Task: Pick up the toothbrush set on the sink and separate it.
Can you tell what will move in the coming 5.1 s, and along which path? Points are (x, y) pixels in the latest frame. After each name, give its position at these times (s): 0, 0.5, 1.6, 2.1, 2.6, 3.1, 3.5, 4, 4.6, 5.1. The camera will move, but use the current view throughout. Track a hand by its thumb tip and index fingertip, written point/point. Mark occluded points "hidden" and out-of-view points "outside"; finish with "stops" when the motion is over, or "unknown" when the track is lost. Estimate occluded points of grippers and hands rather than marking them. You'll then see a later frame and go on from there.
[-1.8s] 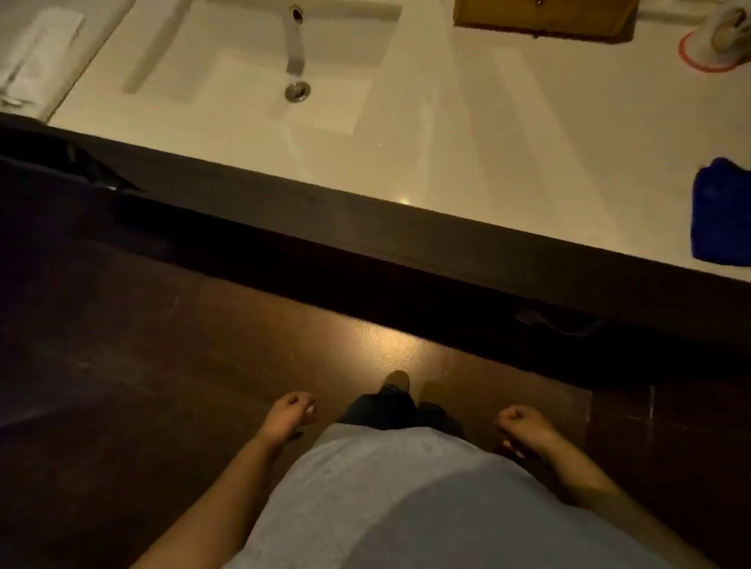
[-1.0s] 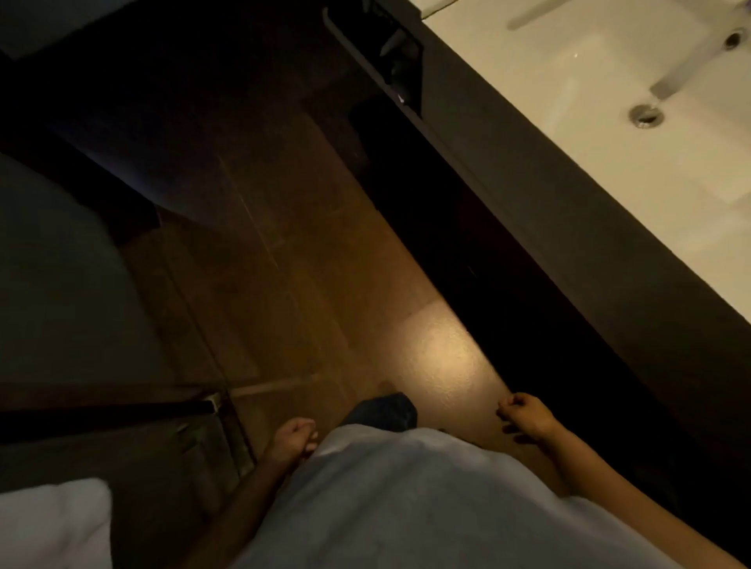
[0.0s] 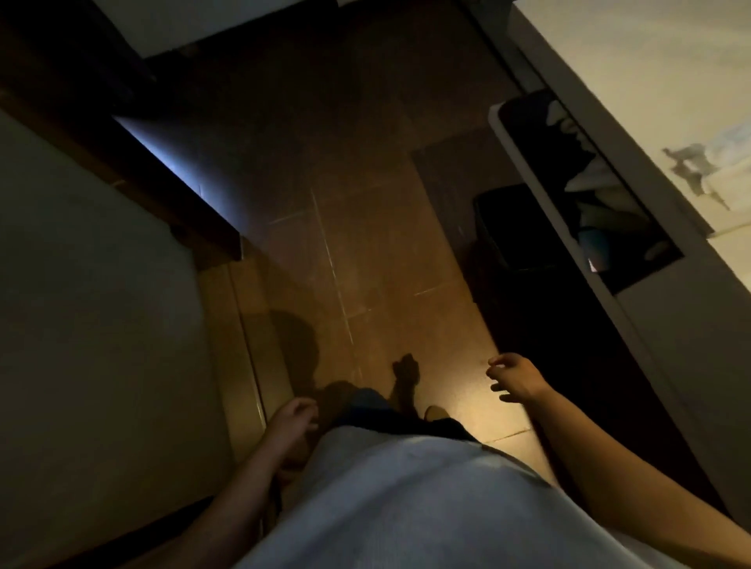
white wrapped toothbrush packet: hidden hidden outside outside outside (749, 153) outside (719, 173) (515, 394) (419, 557)
white wrapped toothbrush packet: hidden hidden hidden hidden hidden hidden hidden hidden (522, 374) (433, 536)
white wrapped toothbrush packet: (718, 162) (718, 162) (718, 162) (718, 162) (748, 143) (722, 158) (725, 146) (699, 148) (574, 290) (553, 389)
white wrapped toothbrush packet: hidden hidden hidden hidden hidden hidden hidden hidden (616, 319) (581, 444)
left hand: (311, 410)/(315, 407) (308, 276)/(309, 277) (458, 190)/(457, 198) (657, 102)/(686, 95) (740, 140)/(723, 145) (714, 154)/(724, 139) (709, 136)/(722, 140) (676, 135)/(694, 133) (561, 262)/(577, 272) (536, 369)/(548, 373)
right hand: (489, 370)/(489, 366) (449, 336)/(452, 337) (563, 273)/(567, 276) (724, 134)/(748, 124) (745, 148)/outside (733, 161)/outside (749, 139)/(744, 147) (709, 170)/(726, 166) (502, 382)/(508, 393) (419, 542)/(413, 555)

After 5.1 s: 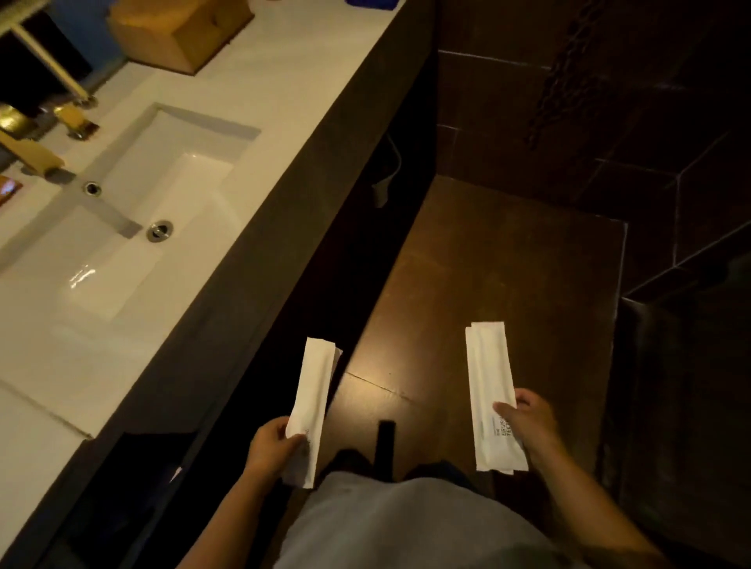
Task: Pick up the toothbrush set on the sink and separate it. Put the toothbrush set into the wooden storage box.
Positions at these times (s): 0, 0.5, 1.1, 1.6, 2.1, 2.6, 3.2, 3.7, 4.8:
white wrapped toothbrush packet: (496, 395) (541, 281) (563, 174) (502, 107) (482, 93) outside (331, 3) outside outside
white wrapped toothbrush packet: (476, 399) (531, 267) (560, 152) (511, 80) (481, 68) hidden hidden hidden hidden
white wrapped toothbrush packet: (310, 411) (379, 287) (448, 155) (442, 184) (415, 89) outside outside outside outside
white wrapped toothbrush packet: (331, 370) (398, 260) hidden hidden hidden outside hidden hidden hidden
left hand: (306, 441)/(301, 427) (375, 305)/(370, 303) (447, 167)/(441, 168) (457, 198)/(439, 202) (418, 105)/(410, 103) (381, 5)/outside outside (330, 6)/outside outside
right hand: (491, 405)/(500, 399) (537, 289)/(544, 285) (565, 174)/(570, 174) (511, 102)/(508, 100) (493, 90)/(491, 87) outside outside outside outside

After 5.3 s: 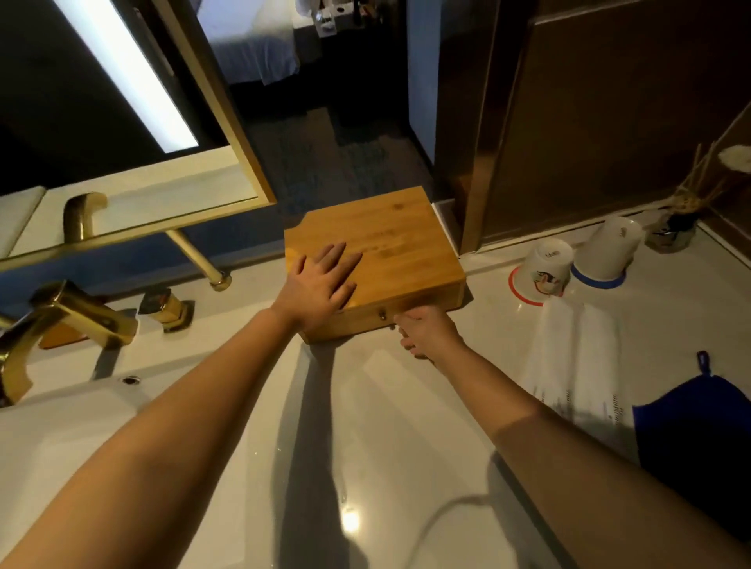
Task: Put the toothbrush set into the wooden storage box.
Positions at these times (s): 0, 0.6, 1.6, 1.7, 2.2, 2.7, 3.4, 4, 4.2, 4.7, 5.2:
white wrapped toothbrush packet: (597, 370) (597, 370) (597, 370) (597, 370) (596, 376) (592, 355) (391, 349) (384, 325) (375, 316) hidden hidden
wooden storage box drawer: (383, 316) (389, 334) (396, 363) stops
right hand: (386, 313)/(390, 325) (384, 343)/(380, 353) (400, 409)/(397, 416) (423, 410)/(422, 416) (586, 384)/(607, 366) (618, 340)/(612, 341) (400, 375)/(396, 359) (360, 359)/(371, 326) (363, 341)/(370, 310) (363, 336)/(374, 308) (536, 378)/(548, 357)

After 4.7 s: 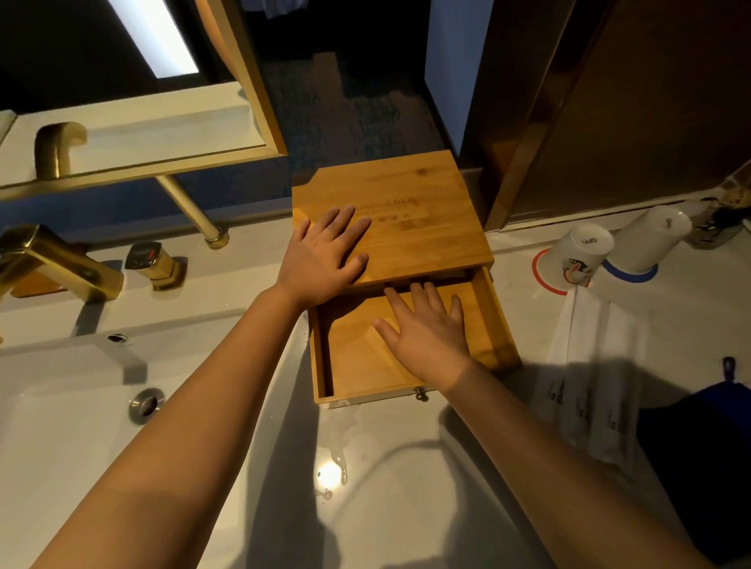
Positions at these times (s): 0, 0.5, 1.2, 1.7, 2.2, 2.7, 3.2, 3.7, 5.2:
white wrapped toothbrush packet: (618, 381) (618, 381) (641, 390) (640, 385) (631, 322) (404, 343) (397, 325) (402, 316) (400, 301)
right hand: (375, 315)/(388, 285) (561, 376)/(574, 354) (595, 402)/(631, 383) (624, 386)/(622, 380) (598, 327)/(613, 319) (418, 356)/(431, 336) (396, 335)/(400, 318) (369, 351)/(385, 314) (568, 381)/(602, 361)

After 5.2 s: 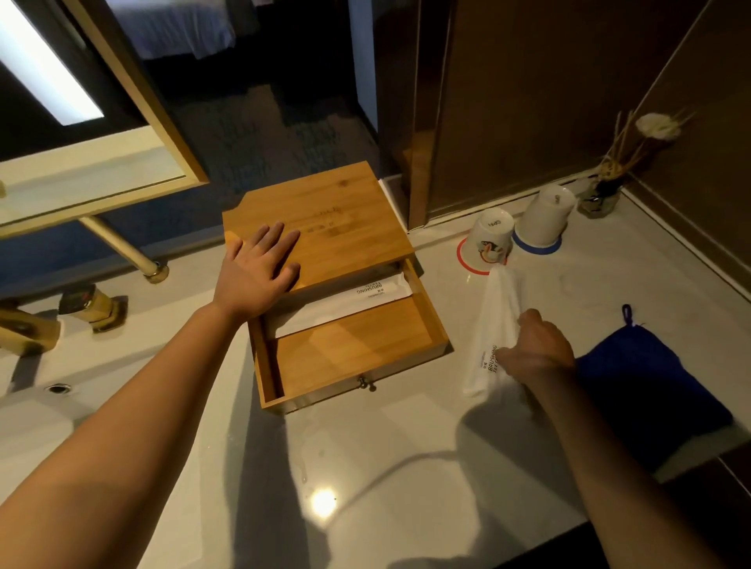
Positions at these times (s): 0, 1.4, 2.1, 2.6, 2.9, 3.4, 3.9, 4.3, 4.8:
white wrapped toothbrush packet: (507, 331) (319, 304) (338, 338) (346, 331) stops
white wrapped toothbrush packet: (485, 334) (485, 334) (485, 334) (485, 334) (485, 334) (485, 334) (485, 334) (494, 343) (503, 350)
right hand: (496, 349)/(522, 326) (353, 312)/(353, 310) (323, 347)/(330, 324) (309, 366)/(322, 333) (305, 362)/(321, 327) (329, 344)/(345, 309) (496, 350)/(467, 314) (502, 391)/(484, 355) (498, 370)/(505, 355)

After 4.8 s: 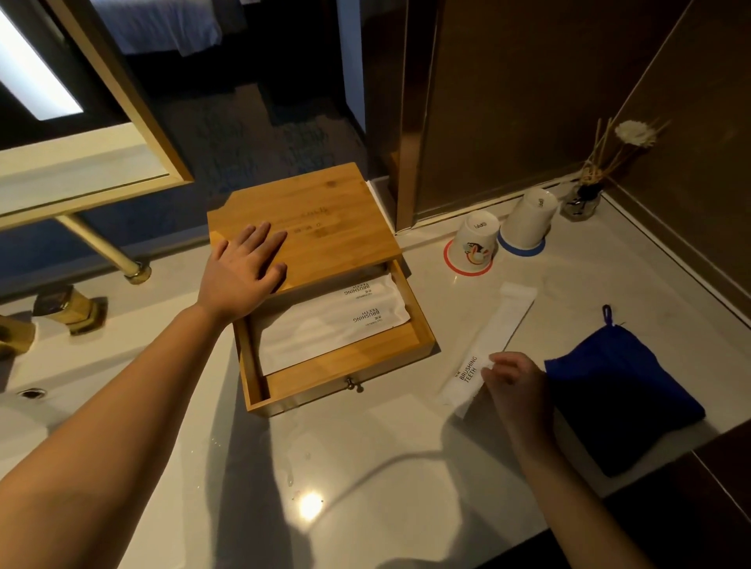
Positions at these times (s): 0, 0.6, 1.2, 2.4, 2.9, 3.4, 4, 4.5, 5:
white wrapped toothbrush packet: (488, 350) (497, 267) (316, 324) (333, 360) (337, 356) (337, 356) (337, 356) hidden hidden
wooden storage box drawer: (334, 341) (334, 341) (334, 341) (334, 341) (334, 341) (334, 337) (330, 322) (323, 294) (322, 295)
right hand: (484, 369)/(490, 355) (497, 313)/(500, 297) (343, 299)/(327, 302) (329, 384)/(322, 363) (347, 392)/(358, 417) (340, 381)/(333, 397) (334, 345)/(325, 360) (321, 294)/(310, 308) (325, 302)/(326, 313)

